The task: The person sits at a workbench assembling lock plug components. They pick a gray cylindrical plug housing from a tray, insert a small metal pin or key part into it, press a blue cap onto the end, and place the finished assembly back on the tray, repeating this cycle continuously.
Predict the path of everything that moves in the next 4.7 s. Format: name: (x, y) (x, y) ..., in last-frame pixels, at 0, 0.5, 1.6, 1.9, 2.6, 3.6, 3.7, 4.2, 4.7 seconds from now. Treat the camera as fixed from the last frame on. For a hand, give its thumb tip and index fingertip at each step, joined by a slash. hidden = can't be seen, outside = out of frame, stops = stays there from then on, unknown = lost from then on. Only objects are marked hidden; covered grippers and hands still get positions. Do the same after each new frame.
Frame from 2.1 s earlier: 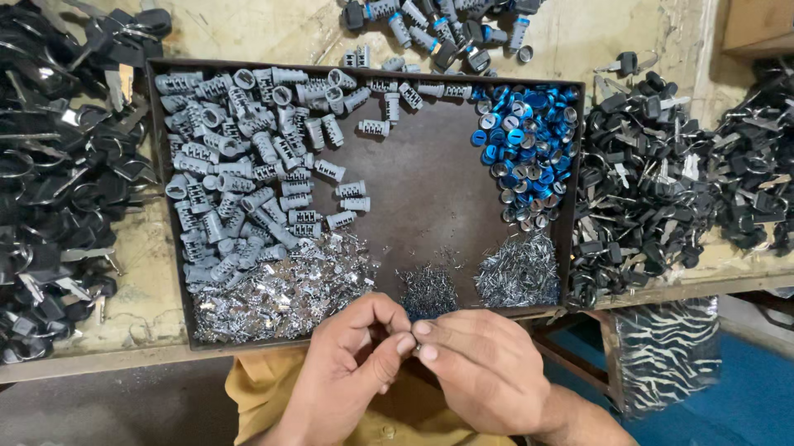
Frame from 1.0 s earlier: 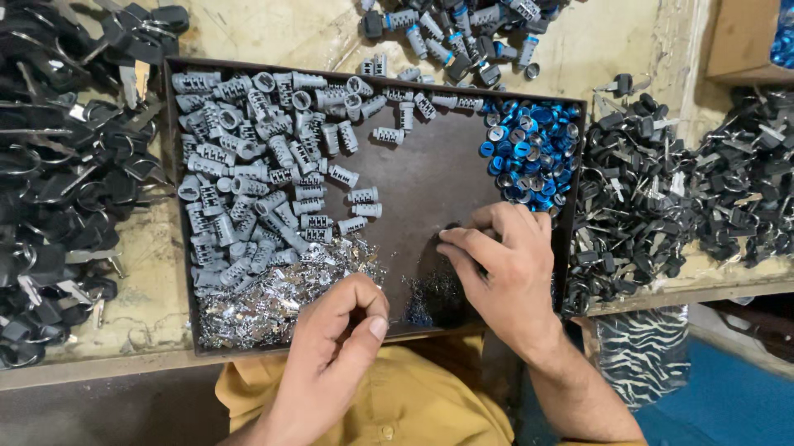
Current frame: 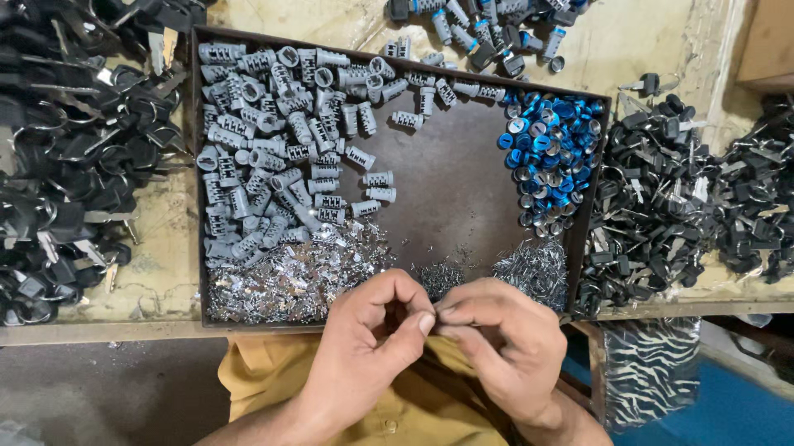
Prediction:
gray plug housing: hidden hidden hidden hidden hidden (422, 282) (434, 294) (440, 317) (432, 325)
small metal shutter piece: (437, 318) hidden (482, 321) (476, 324) (441, 305) (400, 305) (406, 306) (426, 314) (424, 320)
left hand: (430, 319)/(422, 321) (428, 304)/(423, 308) (471, 317)/(470, 324) (464, 323)/(464, 328) (433, 302)/(429, 306) (395, 311)/(387, 313) (402, 309)/(394, 310) (423, 315)/(409, 321) (426, 324)/(404, 323)
right hand: (450, 323)/(455, 309) (525, 281)/(530, 253) (484, 324)/(501, 319) (476, 327)/(493, 323) (446, 309)/(457, 298) (422, 291)/(420, 267) (431, 307)/(436, 280) (456, 313)/(435, 294) (452, 327)/(431, 301)

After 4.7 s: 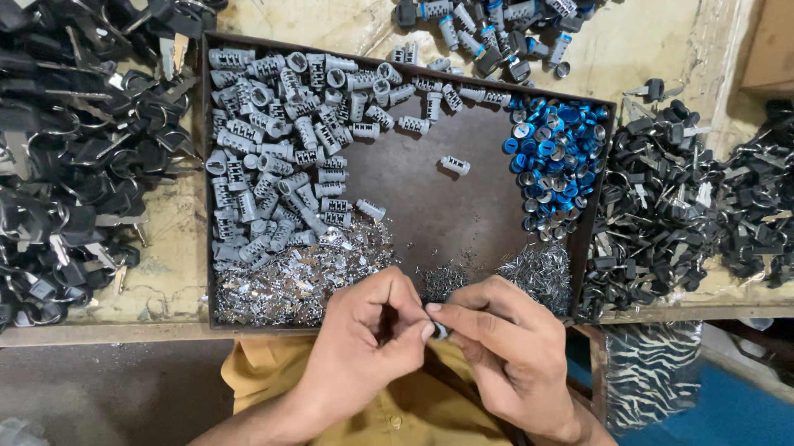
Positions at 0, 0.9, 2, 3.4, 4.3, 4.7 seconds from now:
gray plug housing: (438, 330) (439, 318) (436, 311) (424, 299) (416, 301) hidden
blue cap: hidden hidden (448, 308) (429, 301) (422, 302) (421, 317)
left hand: (432, 328)/(411, 327) (422, 340)/(432, 317) (436, 324)/(432, 314) (425, 309)/(432, 292) (417, 304)/(426, 291) (418, 320)/(422, 305)
right hand: (458, 331)/(438, 306) (444, 333)/(448, 301) (456, 322)/(458, 295) (681, 195)/(697, 181) outside/(784, 264) (656, 195)/(597, 187)

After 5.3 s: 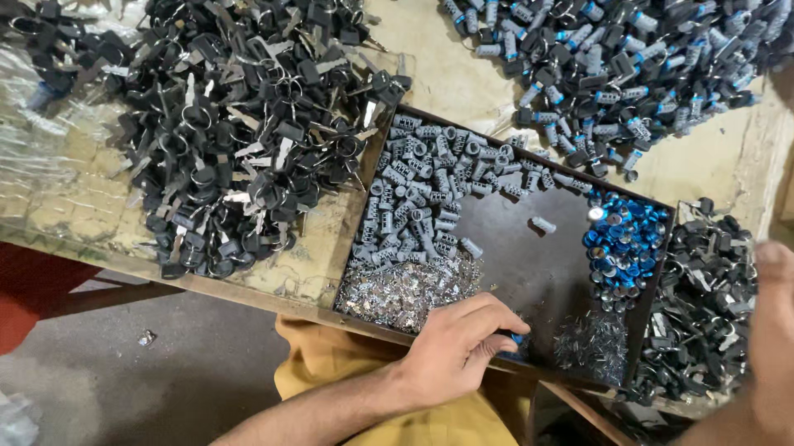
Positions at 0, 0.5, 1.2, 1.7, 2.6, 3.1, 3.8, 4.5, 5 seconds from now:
gray plug housing: hidden hidden (483, 333) (481, 335) (492, 349) (474, 344) (480, 349) (469, 372) (540, 248)
blue cap: (516, 339) (492, 330) (488, 333) (486, 336) (498, 351) (482, 350) (489, 357) (479, 374) (551, 251)
black-headed keys on a ring: hidden (755, 323) (560, 356) (540, 366) (505, 358) (525, 349) (510, 364) (496, 373) (568, 260)
left hand: (506, 341)/(519, 328) (509, 332)/(520, 319) (516, 333)/(522, 322) (521, 334)/(521, 318) (521, 338)/(530, 322) (503, 321)/(510, 333) (521, 345)/(521, 334) (483, 361)/(505, 345) (505, 313)/(509, 273)
right hand: (760, 253)/(741, 250) (726, 313)/(753, 308) (633, 352)/(625, 329) (574, 349)/(572, 336) (537, 347)/(522, 311) (525, 367)/(546, 320) (551, 357)/(533, 315) (506, 357)/(501, 293) (573, 246)/(574, 233)

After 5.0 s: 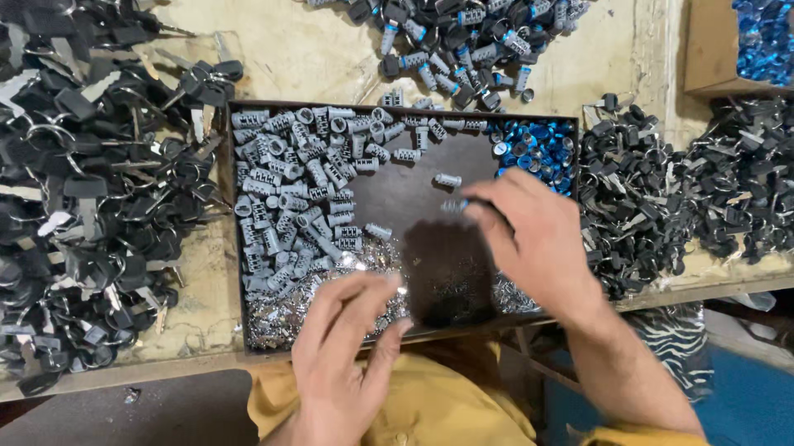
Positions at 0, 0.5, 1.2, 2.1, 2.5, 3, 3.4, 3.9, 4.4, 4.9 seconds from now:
gray plug housing: (452, 206) (453, 145) stops
blue cap: (464, 204) (466, 142) stops
black-headed keys on a ring: (484, 208) (478, 149) stops
small metal shutter piece: hidden hidden hidden hidden hidden hidden hidden (458, 355) (435, 327) (423, 322)
left hand: (403, 317)/(391, 276) (553, 442)/(578, 407) (284, 324)/(237, 302) (251, 337)/(220, 312) (252, 327)/(228, 308) (248, 324)/(215, 303) (242, 326)/(210, 311) (446, 361)/(442, 344) (426, 332)/(421, 332) (415, 323)/(409, 324)
right hand: (467, 209)/(463, 194) (536, 258)/(544, 253) (572, 306)/(585, 253) (612, 306)/(597, 242) (585, 259)/(597, 256) (586, 262)/(599, 254) (429, 272)/(419, 263) (457, 357)/(467, 347) (459, 300)/(473, 272) (459, 245)/(456, 236)

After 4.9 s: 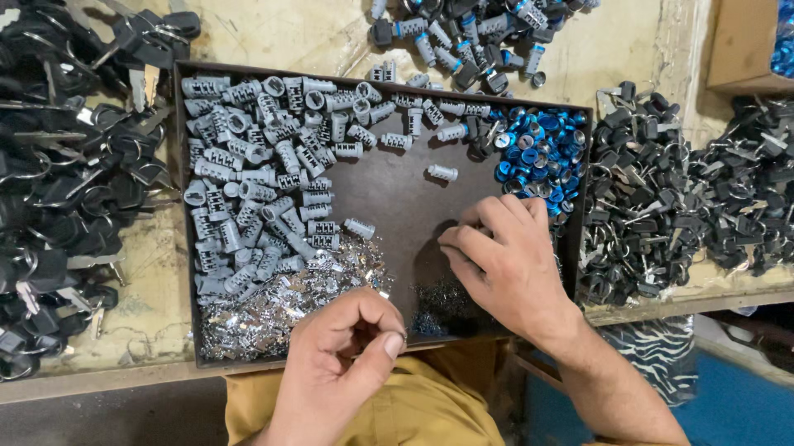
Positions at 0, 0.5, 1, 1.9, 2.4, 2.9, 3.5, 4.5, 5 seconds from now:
small metal shutter piece: (404, 339) (442, 333) (445, 334) (436, 330) (443, 337) (445, 339) (461, 343) (450, 342) (383, 332)
left hand: (395, 340)/(388, 340) (436, 336)/(432, 335) (438, 337)/(433, 342) (428, 333)/(428, 332) (437, 340)/(434, 338) (437, 341)/(435, 341) (445, 339)/(447, 342) (442, 345)/(435, 348) (379, 329)/(373, 333)
right hand: (452, 249)/(449, 239) (452, 337)/(456, 329) (458, 335)/(461, 323) (577, 288)/(578, 276) (549, 301)/(551, 285) (577, 288)/(581, 281) (467, 345)/(483, 339) (451, 344)/(468, 338) (393, 248)/(395, 219)

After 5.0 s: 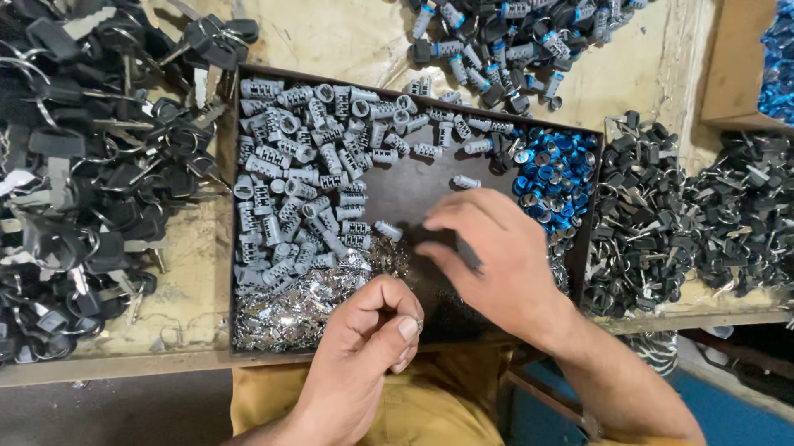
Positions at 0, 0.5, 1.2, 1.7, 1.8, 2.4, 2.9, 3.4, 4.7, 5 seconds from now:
gray plug housing: (388, 230) (447, 312) (468, 342) (463, 354) (465, 344) (436, 321) (453, 327) (451, 338) (427, 322) (446, 339)
blue cap: hidden hidden hidden hidden hidden (550, 209) (479, 305) (470, 336) (456, 319) (474, 341)
black-headed keys on a ring: (501, 152) (501, 152) (501, 152) (501, 152) (501, 152) (501, 152) (501, 152) (501, 152) (467, 348) (477, 356)
small metal shutter piece: (419, 326) (433, 335) (469, 345) (467, 353) hidden hidden hidden hidden hidden hidden
left hand: (415, 323)/(410, 327) (427, 335)/(420, 341) (463, 347)/(454, 348) (468, 357)/(447, 355) (467, 350)/(454, 349) (454, 326)/(451, 319) (467, 334)/(463, 326) (471, 337)/(462, 326) (455, 318)/(460, 298) (456, 347)/(480, 322)
right hand: (429, 249)/(436, 222) (450, 330)/(459, 307) (470, 344)/(489, 328) (479, 353)/(497, 345) (480, 340)/(498, 333) (539, 219)/(553, 206) (495, 323)/(495, 312) (476, 373)/(476, 329) (494, 346)/(492, 323) (495, 361)/(522, 334)

